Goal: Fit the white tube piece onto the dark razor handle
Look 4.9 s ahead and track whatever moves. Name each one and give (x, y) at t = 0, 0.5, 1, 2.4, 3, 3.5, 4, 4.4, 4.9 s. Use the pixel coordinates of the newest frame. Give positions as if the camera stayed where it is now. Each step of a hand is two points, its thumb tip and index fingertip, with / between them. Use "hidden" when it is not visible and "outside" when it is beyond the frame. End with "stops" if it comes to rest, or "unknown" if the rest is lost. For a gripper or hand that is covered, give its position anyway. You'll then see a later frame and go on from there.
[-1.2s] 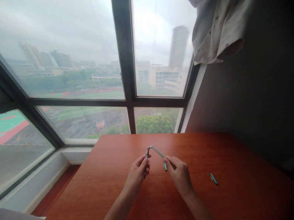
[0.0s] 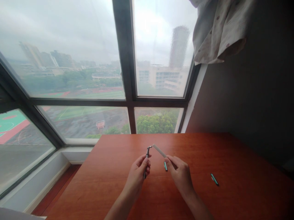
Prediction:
right hand: (167, 159)/(164, 161) (167, 159)/(164, 161) (166, 159)/(164, 163) (167, 159)/(164, 161) (165, 160)/(161, 165) (165, 160)/(163, 168) (165, 159)/(162, 165) stops

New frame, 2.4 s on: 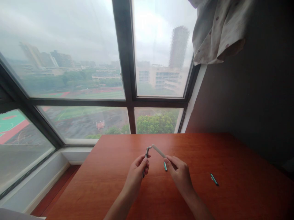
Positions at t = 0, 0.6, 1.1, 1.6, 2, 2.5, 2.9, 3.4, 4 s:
right hand: (167, 159)/(164, 161) (165, 160)/(161, 165) (165, 160)/(163, 168) (165, 159)/(162, 165) (165, 159)/(162, 165) (165, 160)/(162, 164) (165, 159)/(163, 166) (164, 159)/(161, 161) (165, 159)/(162, 166)

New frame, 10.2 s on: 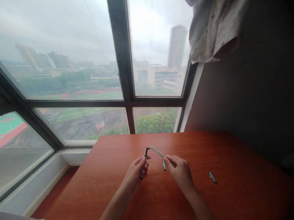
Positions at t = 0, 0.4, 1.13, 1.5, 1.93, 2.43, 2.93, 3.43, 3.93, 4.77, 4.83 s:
dark razor handle with chrome head: (145, 158) (142, 156) (141, 156) (141, 156) (140, 155) (140, 155) (140, 157) stops
left hand: (147, 158)/(149, 159) (145, 156)/(147, 157) (143, 156)/(146, 156) (143, 156)/(146, 158) (142, 156)/(145, 154) (142, 156)/(144, 152) (143, 157)/(145, 155) stops

